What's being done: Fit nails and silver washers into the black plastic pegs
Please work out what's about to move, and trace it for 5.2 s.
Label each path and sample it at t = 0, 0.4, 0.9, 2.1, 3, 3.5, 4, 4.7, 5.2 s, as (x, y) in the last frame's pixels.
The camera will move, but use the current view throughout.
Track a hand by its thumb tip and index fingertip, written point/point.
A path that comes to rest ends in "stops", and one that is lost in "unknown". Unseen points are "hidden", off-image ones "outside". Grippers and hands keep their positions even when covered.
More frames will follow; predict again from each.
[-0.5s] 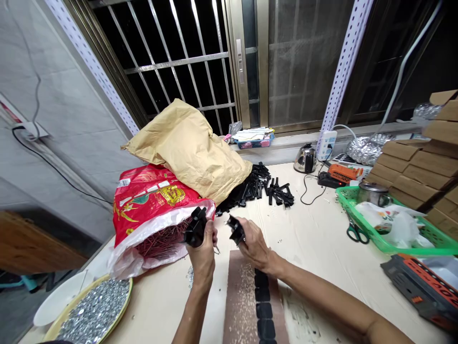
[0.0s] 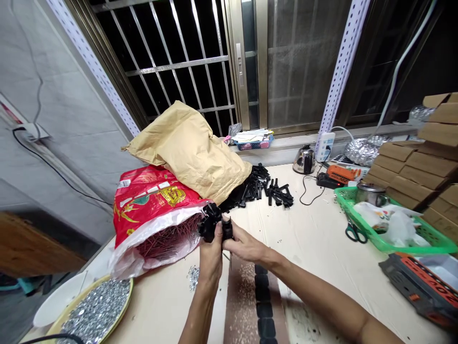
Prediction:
bunch of black plastic pegs with nails: (210, 221) (191, 226) hidden (222, 227) (204, 225) (234, 213) (253, 222) (247, 234) (247, 234)
black plastic peg with nail: hidden hidden hidden hidden hidden hidden hidden (280, 284) (275, 262)
left hand: (221, 223)/(218, 215) (212, 222)/(205, 222) unknown
right hand: (225, 242)/(215, 209) (243, 228)/(237, 216) (251, 223)/(247, 218) (246, 207)/(245, 207) (255, 216)/(255, 218) (243, 200)/(240, 206) (273, 210)/(276, 211) (248, 245)/(244, 242) (262, 246)/(261, 243)

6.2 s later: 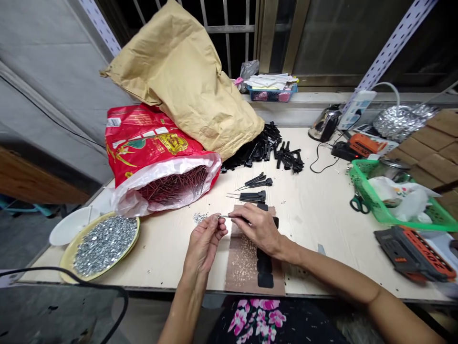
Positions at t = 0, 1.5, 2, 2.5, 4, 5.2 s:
black plastic peg with nail: (240, 219) hidden hidden (276, 233) (288, 234) (281, 231)

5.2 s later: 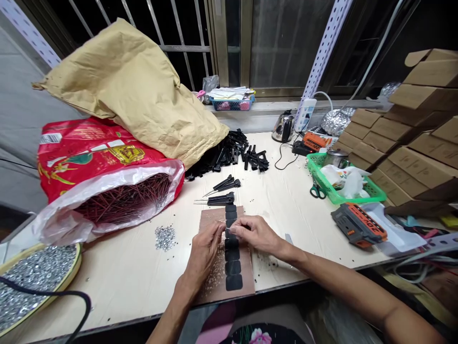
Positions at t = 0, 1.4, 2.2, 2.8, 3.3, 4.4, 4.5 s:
black plastic peg with nail: (242, 228) (252, 231) (250, 232) (249, 228) (249, 223) (242, 225) (242, 225)
left hand: (225, 228)/(226, 236) (221, 226)/(222, 238) (221, 224)/(221, 237) (221, 221)/(222, 234) (218, 219)/(217, 232) (222, 221)/(222, 231) (222, 222)/(222, 232)
right hand: (233, 229)/(233, 236) (231, 231)/(230, 229) (228, 230)/(228, 232) (227, 227)/(227, 228) (232, 224)/(231, 225) stops

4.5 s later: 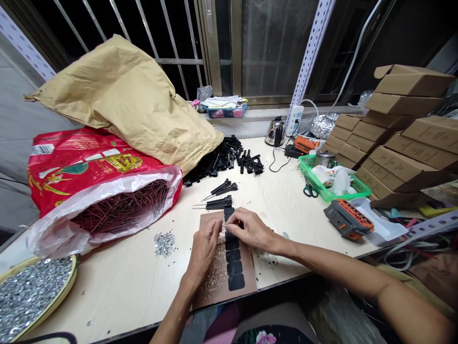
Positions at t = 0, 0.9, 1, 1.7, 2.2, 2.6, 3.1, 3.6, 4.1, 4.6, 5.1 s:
black plastic peg with nail: (241, 225) (250, 230) (250, 229) (245, 229) (248, 228) (250, 226) (252, 227) (252, 232) (256, 216) (255, 213) (256, 223)
left hand: (222, 222)/(223, 232) (220, 224)/(220, 236) (220, 224)/(219, 236) (222, 225)/(221, 237) (221, 226)/(224, 236) (221, 225)/(224, 236) (224, 226)/(224, 238) (224, 230)/(222, 244) (216, 230)/(214, 217) (225, 236)/(222, 221) (225, 233)/(219, 219)
right hand: (229, 225)/(231, 228) (231, 227)/(230, 229) (230, 227)/(230, 230) (232, 230)/(228, 231) (234, 228)/(231, 228) (233, 229)/(231, 228) (234, 230)/(232, 230) (233, 232)/(233, 233) (239, 219)/(241, 220) (238, 219)/(241, 220) (242, 228)/(243, 233)

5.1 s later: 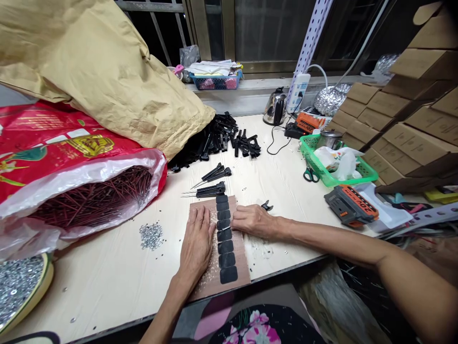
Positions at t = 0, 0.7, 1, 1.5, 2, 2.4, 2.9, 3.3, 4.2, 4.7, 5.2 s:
black plastic peg with nail: (249, 214) (242, 207) (227, 222) (200, 257) (190, 273) (192, 242) (199, 273) (199, 258) (231, 223) (238, 223) (235, 221)
left hand: (214, 225)/(208, 210) (206, 224)/(206, 211) (218, 221)/(221, 215) (197, 209)/(199, 208) (207, 219)/(208, 224) (208, 226)/(208, 229) (198, 227)/(202, 222) (187, 220)/(191, 211) (188, 225)/(191, 242) (187, 226)/(192, 224) (196, 224)/(194, 225)
right hand: (233, 220)/(235, 225) (230, 215)/(233, 218) (223, 216)/(221, 215) (213, 196)/(203, 188) (204, 211)/(202, 212) (205, 215)/(208, 217) (208, 210)/(209, 215) (190, 241)/(187, 234) (215, 226)/(215, 228) (227, 221)/(218, 217) (214, 224)/(213, 222)

